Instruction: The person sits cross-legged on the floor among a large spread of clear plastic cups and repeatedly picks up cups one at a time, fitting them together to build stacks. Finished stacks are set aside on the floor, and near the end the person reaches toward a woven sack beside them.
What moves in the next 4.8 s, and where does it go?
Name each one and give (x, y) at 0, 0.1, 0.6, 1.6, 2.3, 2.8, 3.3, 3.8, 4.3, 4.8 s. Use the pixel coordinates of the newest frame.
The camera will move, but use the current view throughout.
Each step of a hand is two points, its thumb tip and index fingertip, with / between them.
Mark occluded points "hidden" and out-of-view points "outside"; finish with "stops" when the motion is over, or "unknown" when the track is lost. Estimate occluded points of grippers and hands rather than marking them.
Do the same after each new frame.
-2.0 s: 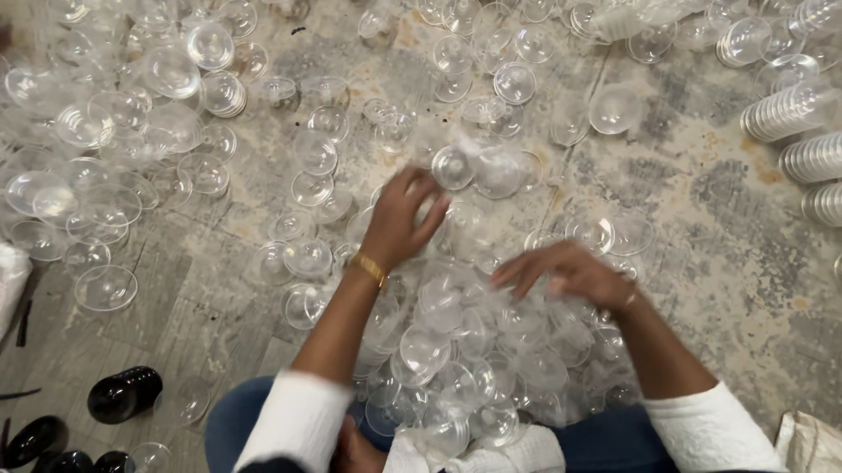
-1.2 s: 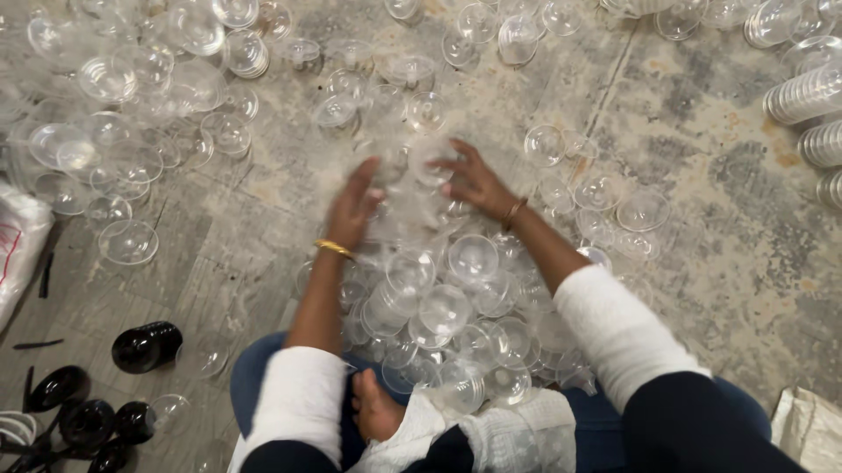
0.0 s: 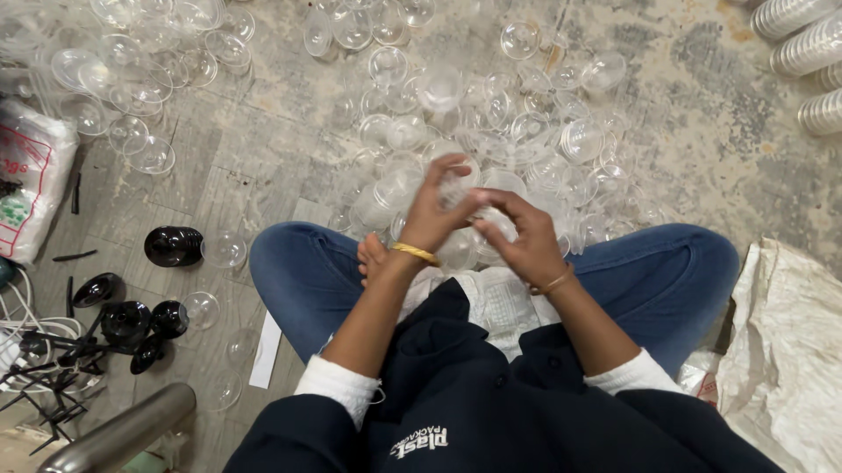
stack of clear plastic cups: (455, 193) (434, 200) (444, 221) (484, 252) (492, 259) (499, 256) (467, 243) (479, 239) (569, 216) (697, 192)
left hand: (481, 199)/(462, 155) (472, 214)/(447, 165) (472, 252)/(451, 189) (498, 279)/(486, 220) (508, 288)/(507, 226) (513, 284)/(514, 225) (485, 263)/(479, 219) (473, 233)/(474, 207) (517, 209)/(522, 185) (372, 189)/(370, 174)
right hand: (486, 222)/(491, 192) (486, 238)/(488, 200) (537, 221)/(532, 198) (529, 223)/(509, 234) (520, 211)/(497, 177) (537, 219)/(508, 172) (555, 238)/(576, 216) (517, 241)/(515, 218) (573, 247)/(610, 193) (711, 191)/(723, 179)

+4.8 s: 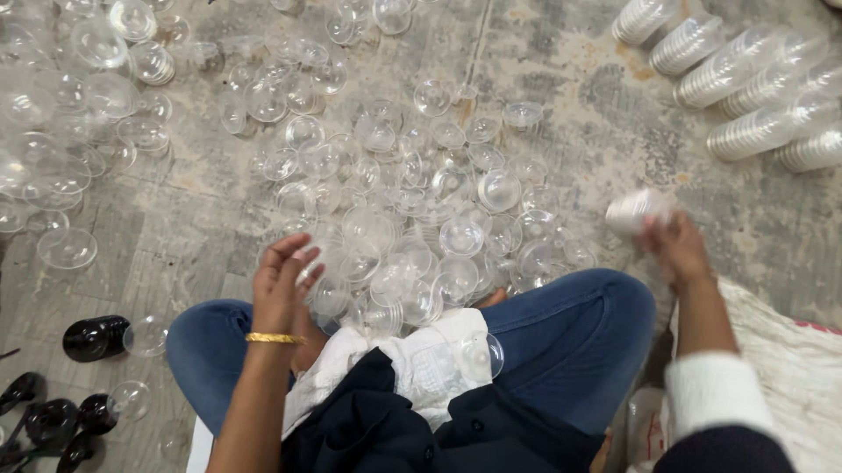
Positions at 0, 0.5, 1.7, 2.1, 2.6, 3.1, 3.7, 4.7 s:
stack of clear plastic cups: hidden hidden hidden hidden (81, 320) (181, 308) (297, 259) (394, 230)
clear plastic cup: hidden hidden (459, 263) (475, 260) (484, 237) (487, 233) (486, 230) hidden
left hand: (301, 253)/(301, 237) (327, 281)/(307, 230) (355, 252)/(344, 218) (352, 211)/(350, 200) (54, 328)/(46, 317) (180, 296)/(162, 283) (283, 255)/(264, 260) (400, 253)/(381, 203)
right hand: (650, 212)/(661, 199) (519, 230)/(534, 192) (451, 263)/(450, 244) (466, 259)/(467, 242) (477, 242)/(480, 226) (482, 239)/(487, 224) (481, 238)/(486, 222) (408, 243)/(407, 220)

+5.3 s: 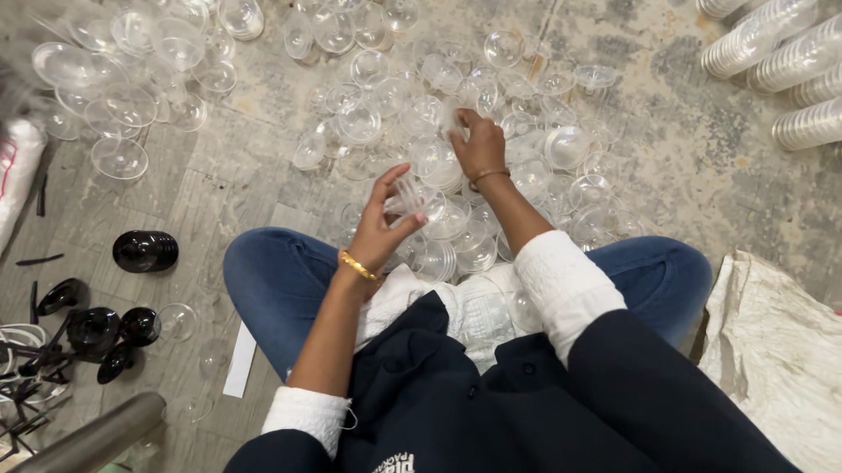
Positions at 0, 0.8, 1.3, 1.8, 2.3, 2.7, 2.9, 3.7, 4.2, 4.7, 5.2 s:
stack of clear plastic cups: (413, 194) (446, 217) (405, 232) (439, 242) (415, 233) (436, 243) (454, 234) (661, 236) hidden hidden hidden
left hand: (423, 219)/(405, 168) (468, 238)/(452, 182) (430, 253)/(417, 206) (451, 260)/(440, 216) (405, 229)/(407, 206) (419, 226)/(433, 216) (430, 212)/(446, 207) (374, 195)/(371, 177) (376, 188)/(353, 163) (400, 189)/(397, 168) (455, 245)/(458, 205)
right hand: (453, 130)/(461, 108) (471, 248)/(476, 223) (466, 254)/(483, 220) (463, 265)/(477, 231) (473, 197)/(463, 185) (470, 249)/(461, 219) (442, 290)/(462, 213) (674, 238)/(673, 227) (551, 164)/(584, 127) (495, 228)/(483, 210) (456, 236)/(466, 213)

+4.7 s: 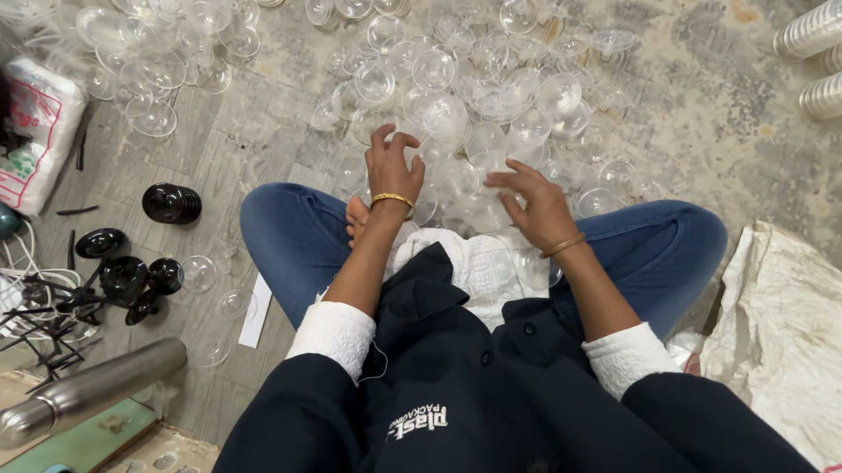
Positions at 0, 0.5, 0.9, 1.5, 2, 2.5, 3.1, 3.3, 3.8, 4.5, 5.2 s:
stack of clear plastic cups: hidden (463, 212) (450, 201) (429, 193) (442, 198) (430, 202) (453, 188) (455, 191) (487, 178) (487, 192) (511, 188)
left hand: (415, 160)/(412, 139) (466, 208)/(470, 171) (458, 207)/(444, 167) (439, 203)/(432, 169) (457, 207)/(451, 171) (425, 205)/(423, 180) (439, 191)/(434, 170) (445, 199)/(438, 171) (463, 181)/(465, 164) (461, 182)/(472, 173) (494, 182)/(490, 172)
right hand: (507, 195)/(496, 177) (467, 202)/(478, 180) (474, 198)/(469, 190) (519, 173)/(512, 144) (499, 192)/(522, 145) (481, 190)/(461, 158) (480, 204)/(484, 170) (482, 223)/(487, 175) (490, 223)/(521, 151) (510, 210)/(521, 172) (483, 231)/(511, 167)

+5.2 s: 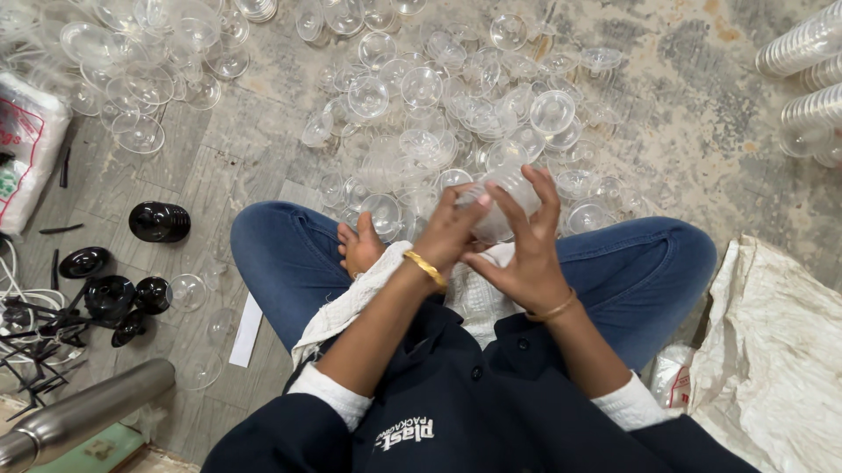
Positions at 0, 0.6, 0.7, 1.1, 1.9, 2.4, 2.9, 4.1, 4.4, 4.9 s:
stack of clear plastic cups: (503, 205) (677, 233) (675, 224) hidden hidden hidden hidden hidden hidden hidden
stack of clear plastic cups: hidden hidden hidden hidden (457, 217) (418, 204) (439, 189) (440, 204) (437, 200) (366, 201)
left hand: (486, 199)/(482, 187) (456, 195)/(470, 189) (441, 192)/(454, 188) (410, 181)/(421, 173) (453, 200)/(457, 174) (416, 194)/(417, 171) (452, 203)/(432, 163) (464, 222)/(449, 176) (454, 216)/(429, 173) (367, 201)/(356, 176)
right hand: (476, 248)/(503, 186) (692, 238)/(706, 222) (687, 226)/(698, 209) (638, 105)/(669, 93) (475, 201)/(476, 183) (489, 159)/(502, 136) (469, 219)/(458, 188) (495, 178)/(503, 162) (456, 196)/(461, 182) (434, 164)/(420, 148)

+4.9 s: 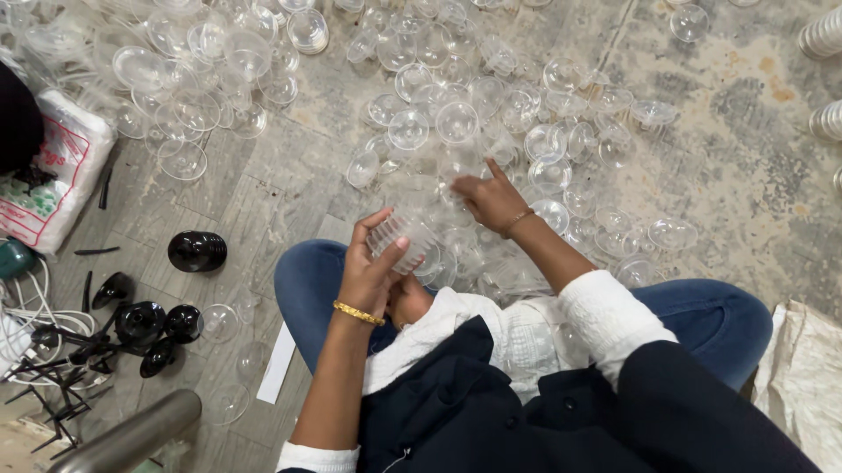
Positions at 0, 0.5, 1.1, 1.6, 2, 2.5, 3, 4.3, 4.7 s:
stack of clear plastic cups: (404, 240) (436, 240) (446, 263) (448, 261) (460, 262) (457, 243) (555, 216) hidden hidden
left hand: (406, 242)/(394, 213) (428, 246)/(428, 211) (442, 268)/(449, 229) (446, 270)/(450, 230) (454, 276)/(459, 233) (445, 246)/(440, 212) (510, 224)/(503, 188) (406, 190)/(405, 181) (441, 198)/(443, 180)
right hand: (468, 199)/(454, 183) (504, 219)/(488, 206) (514, 264)/(484, 248) (514, 269)/(480, 255) (501, 232)/(475, 219) (504, 242)/(500, 203) (546, 245)/(582, 186) (525, 221)/(541, 193) (519, 221)/(520, 210)

